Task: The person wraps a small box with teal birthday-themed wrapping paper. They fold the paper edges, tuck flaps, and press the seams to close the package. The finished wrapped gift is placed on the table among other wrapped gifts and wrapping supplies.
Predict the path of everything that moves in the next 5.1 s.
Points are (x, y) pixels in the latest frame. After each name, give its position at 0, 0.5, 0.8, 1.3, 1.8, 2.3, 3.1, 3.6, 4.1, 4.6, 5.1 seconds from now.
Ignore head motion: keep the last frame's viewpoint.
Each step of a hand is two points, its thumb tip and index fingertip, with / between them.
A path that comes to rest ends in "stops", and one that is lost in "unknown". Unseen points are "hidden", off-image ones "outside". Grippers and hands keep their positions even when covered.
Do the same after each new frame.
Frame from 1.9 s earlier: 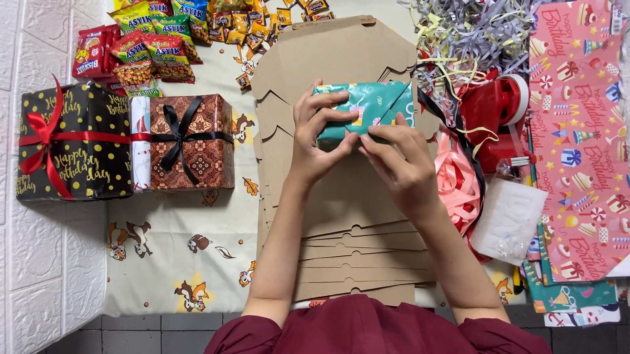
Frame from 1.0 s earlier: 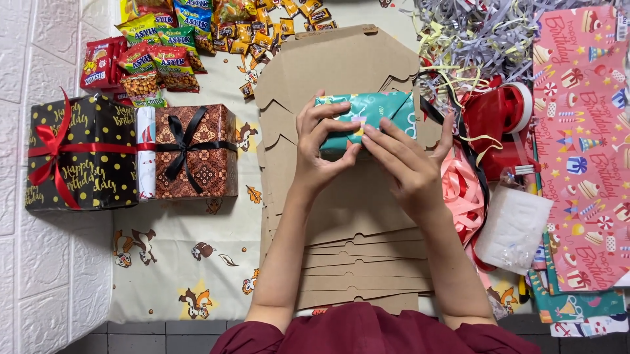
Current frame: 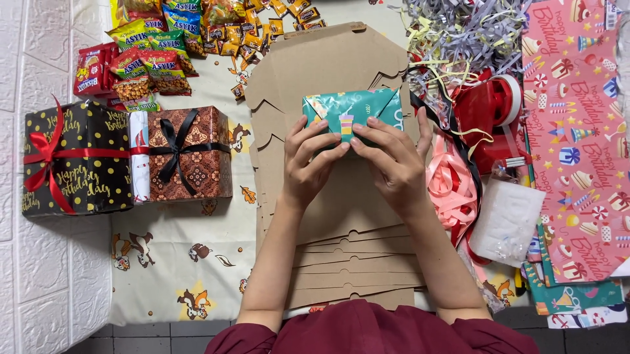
piece of clear tape: hidden hidden hidden hidden hidden hidden hidden (527, 140) (515, 160) (515, 174) (561, 168)
left hand: (342, 146)/(348, 146) (337, 148)/(350, 146) (339, 153)/(362, 148) (345, 154)/(326, 141) (344, 147)/(351, 142) (330, 144)/(354, 142) (336, 141)/(357, 148) (336, 140)/(357, 146) (334, 140)/(356, 146) (338, 141)/(356, 146) (333, 148)/(341, 148)
right hand: (359, 144)/(349, 141) (405, 85)/(404, 68) (387, 87)/(388, 76) (357, 155)/(351, 144) (358, 150)/(350, 145) (505, 127)/(504, 112) (516, 140)/(512, 147) (529, 146)/(536, 153) (520, 167)/(512, 175) (519, 169)/(513, 179) (573, 162)/(580, 158)

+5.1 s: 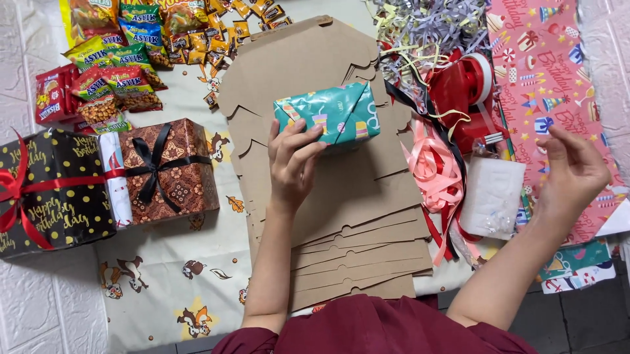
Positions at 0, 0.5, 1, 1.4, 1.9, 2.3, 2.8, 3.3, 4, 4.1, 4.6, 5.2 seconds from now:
box wrapped in teal birthday paper: (326, 118) (324, 118) (317, 116) (318, 115) (318, 115) (316, 114) (318, 113) (321, 113) (325, 122) (328, 125) (328, 124) (321, 152)
piece of clear tape: (539, 138) (409, 136) (328, 155) (318, 142) (314, 143) hidden hidden hidden hidden hidden hidden hidden
left hand: (315, 146)/(322, 144) (312, 148)/(322, 146) (321, 145)/(320, 141) (322, 146)/(318, 141) (320, 147)/(308, 137) (318, 146)/(300, 134) (321, 147)/(297, 133) (322, 147)/(298, 134) (324, 151)/(303, 137) (326, 155)/(305, 140) (273, 151)/(270, 121) (240, 151)/(261, 139)
right hand: (550, 131)/(555, 126) (421, 139)/(427, 136) (334, 148)/(336, 147) (322, 137)/(327, 136) (321, 137)/(324, 132) (326, 136)/(336, 109) (326, 153)/(316, 135) (324, 143)/(345, 102) (331, 149)/(380, 111) (333, 160)/(384, 118) (371, 170)/(387, 110) (429, 138)/(376, 126)

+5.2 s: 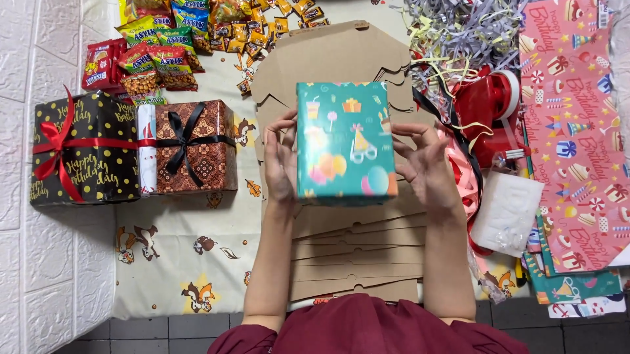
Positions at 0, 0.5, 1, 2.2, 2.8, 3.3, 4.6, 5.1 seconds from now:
box wrapped in teal birthday paper: (345, 142) (346, 143) (348, 144) (353, 141) (352, 145) stops
left hand: (269, 131)/(290, 123) (325, 143)/(303, 115) (321, 149)/(309, 123) (342, 161)/(317, 136) (343, 172)/(297, 127) (340, 174)/(317, 136) (338, 166)/(346, 139) (325, 161)/(306, 138)
right hand: (451, 139)/(400, 125) (368, 157)/(392, 118) (372, 146)/(384, 119) (360, 156)/(363, 137) (404, 135)/(401, 101) (364, 150)/(391, 113) (353, 132)/(349, 109) (391, 148)/(406, 125)

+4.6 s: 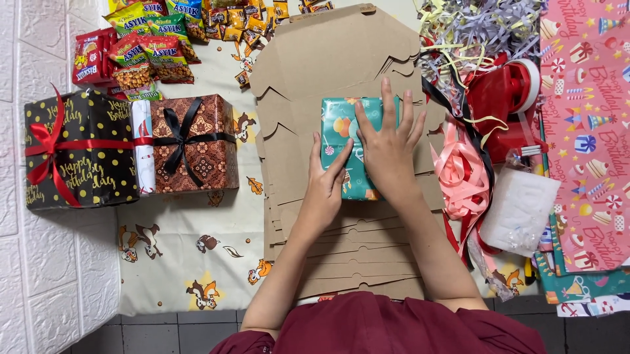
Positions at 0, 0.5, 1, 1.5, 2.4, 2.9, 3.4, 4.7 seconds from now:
box wrapped in teal birthday paper: (359, 148) (362, 148) (358, 147) (356, 145) (356, 145) (351, 147) (365, 126) (365, 128)
left hand: (343, 168)/(352, 139) (330, 162)/(310, 136) (334, 136)/(313, 120) (327, 136)/(314, 119) (328, 135)/(312, 118) (327, 138)/(314, 117) (347, 159)/(303, 112) (347, 156)/(338, 129)
right hand: (360, 130)/(355, 106) (400, 147)/(416, 121) (371, 163)/(398, 123) (378, 161)/(398, 125) (364, 166)/(359, 146) (394, 150)/(411, 123) (377, 158)/(420, 117) (359, 158)/(362, 139)

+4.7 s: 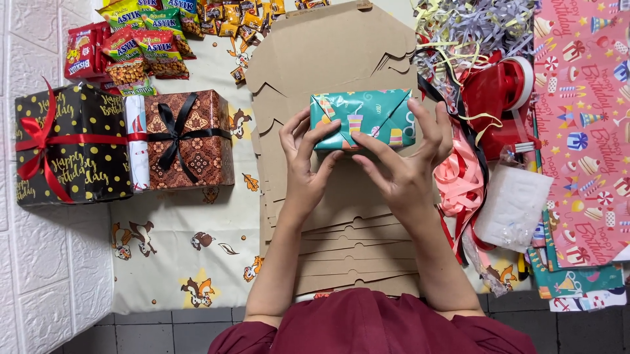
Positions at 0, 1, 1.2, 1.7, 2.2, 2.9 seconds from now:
box wrapped in teal birthday paper: (361, 122) (352, 114) stops
left hand: (342, 150)/(334, 123) (315, 138)/(317, 146) (322, 136)/(320, 138) (341, 96)/(335, 67) (342, 97)/(312, 68) (325, 98)/(314, 88)
right hand: (355, 152)/(358, 133) (390, 139)/(406, 107) (382, 147)/(395, 106) (342, 87)/(347, 61) (367, 101)/(380, 70) (374, 102)/(392, 76)

